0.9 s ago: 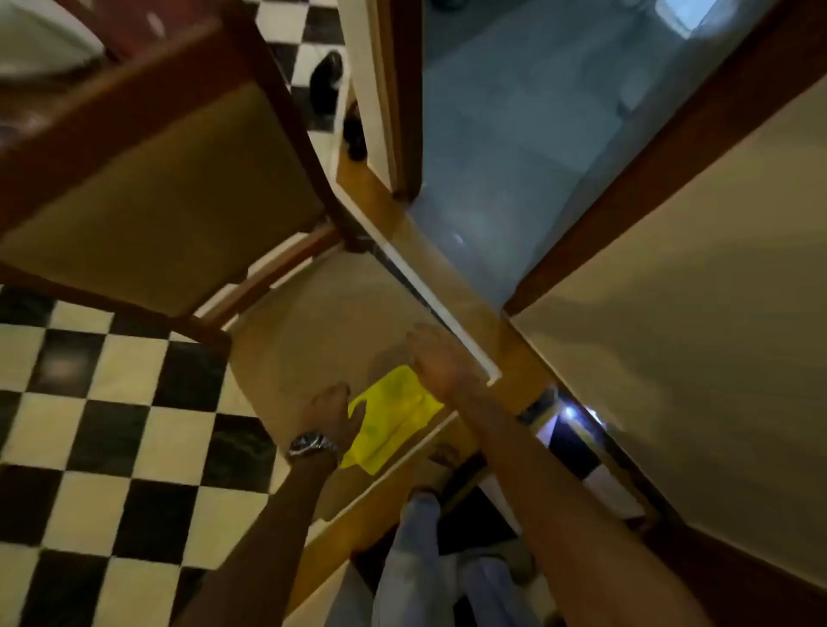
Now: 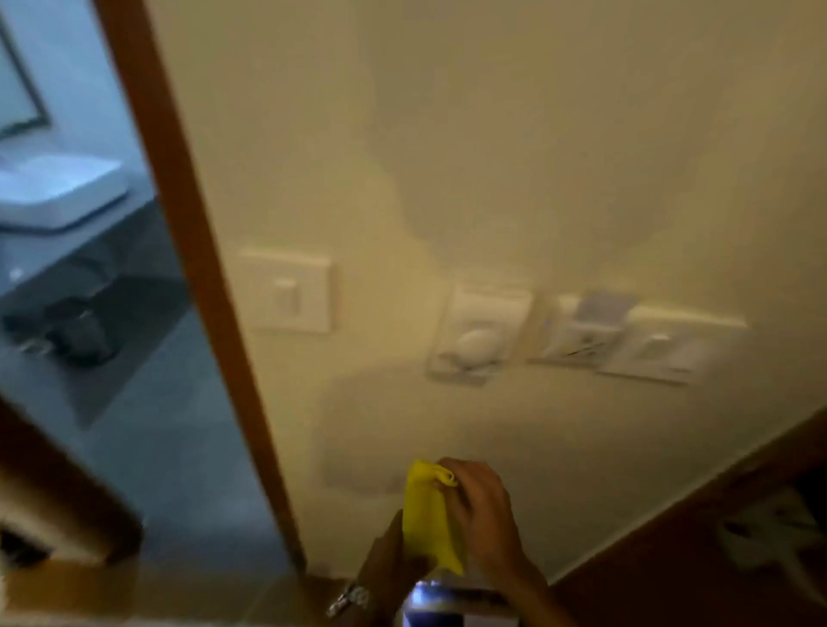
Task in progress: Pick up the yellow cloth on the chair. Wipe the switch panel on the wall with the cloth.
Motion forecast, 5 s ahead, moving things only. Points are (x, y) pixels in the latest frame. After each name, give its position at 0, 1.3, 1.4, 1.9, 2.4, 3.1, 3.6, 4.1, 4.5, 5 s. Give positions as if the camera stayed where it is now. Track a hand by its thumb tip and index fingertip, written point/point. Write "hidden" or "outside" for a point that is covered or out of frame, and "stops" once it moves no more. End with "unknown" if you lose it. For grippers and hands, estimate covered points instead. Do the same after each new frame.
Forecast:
yellow cloth: (430, 515) (597, 367) (610, 353) (604, 372) (597, 373) (588, 390) (586, 385) (590, 389) (601, 390) (614, 379)
left hand: (435, 570)/(400, 501) outside outside outside outside outside outside outside outside outside
right hand: (451, 481)/(443, 466) (526, 361)/(580, 325) (540, 345)/(591, 312) (539, 367)/(581, 334) (545, 370)/(581, 339) (561, 378)/(548, 343) (553, 374)/(561, 333) (553, 375)/(579, 341) (553, 374)/(586, 340) (561, 360)/(593, 326)

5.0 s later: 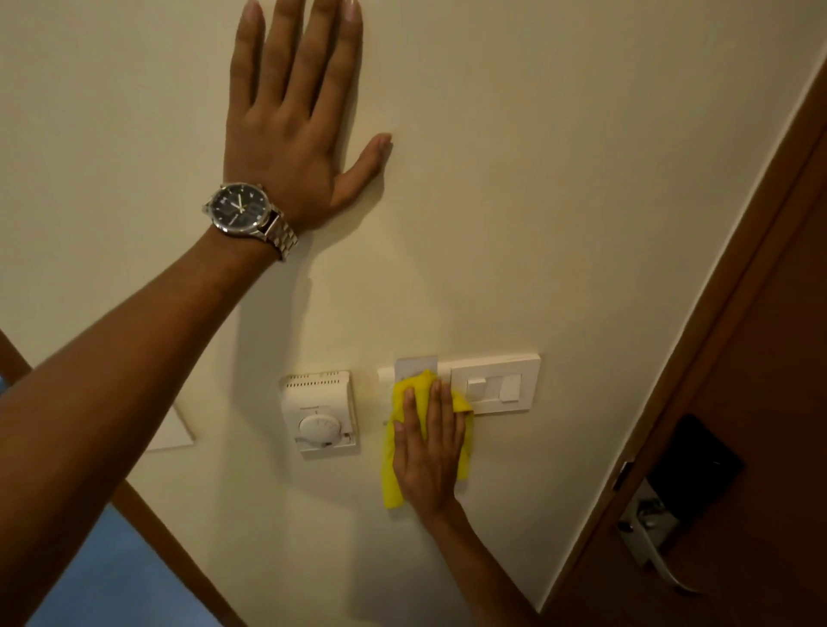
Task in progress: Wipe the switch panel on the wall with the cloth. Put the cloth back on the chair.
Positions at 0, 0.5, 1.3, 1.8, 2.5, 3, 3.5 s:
yellow cloth: (428, 432) (431, 438) (413, 435) (422, 430) (414, 436) (344, 580) outside
left hand: (379, 117)/outside (380, 115)/outside (377, 116)/(326, 2) (376, 115)/(326, 14) (380, 113)/outside (372, 471)/(367, 479) outside
right hand: (407, 417)/(422, 382) (401, 423)/(415, 390) (387, 418)/(408, 384) (399, 416)/(425, 381) (393, 420)/(407, 385) unknown

